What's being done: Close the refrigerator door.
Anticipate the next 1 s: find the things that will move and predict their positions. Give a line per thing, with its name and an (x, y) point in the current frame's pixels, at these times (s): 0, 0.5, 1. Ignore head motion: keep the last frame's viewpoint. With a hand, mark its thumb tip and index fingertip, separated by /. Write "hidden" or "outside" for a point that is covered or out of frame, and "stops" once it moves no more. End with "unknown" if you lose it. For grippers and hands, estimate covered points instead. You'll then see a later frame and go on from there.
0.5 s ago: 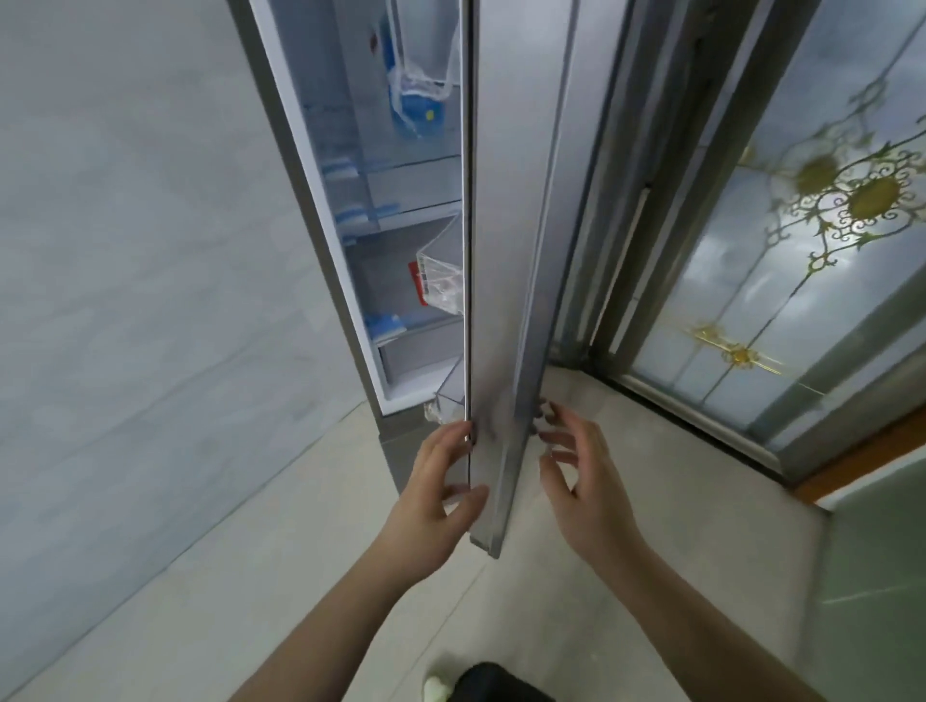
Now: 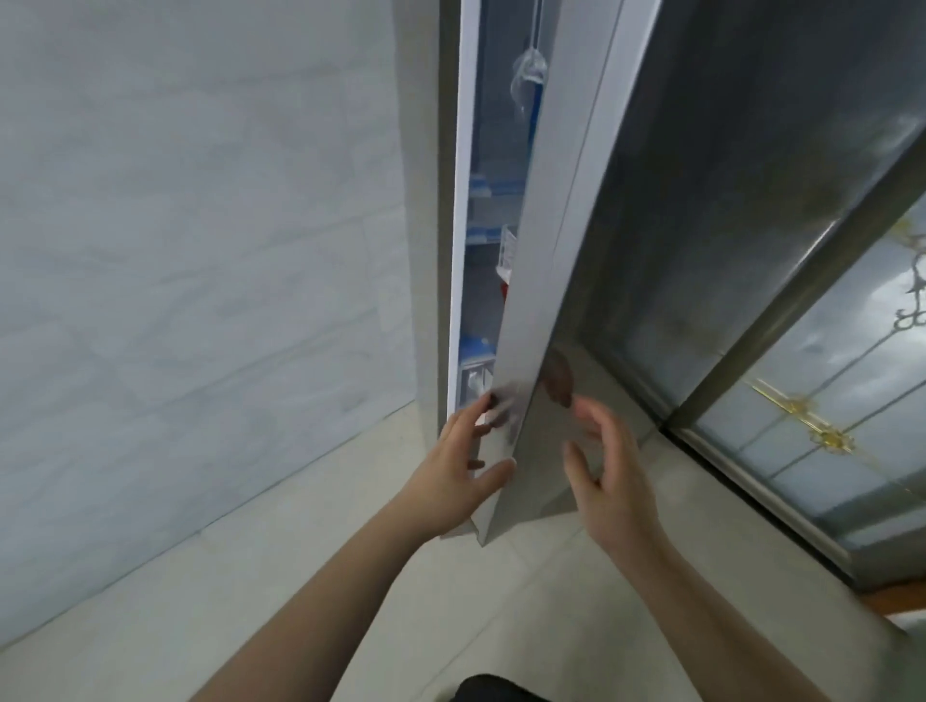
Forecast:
gray refrigerator door: (637, 246) (667, 209) (630, 180)
left hand: (514, 456)/(495, 386) (538, 406)/(540, 344) (502, 348)/(480, 279)
right hand: (563, 443)/(572, 399) (597, 356)/(630, 303) (564, 327)/(568, 271)

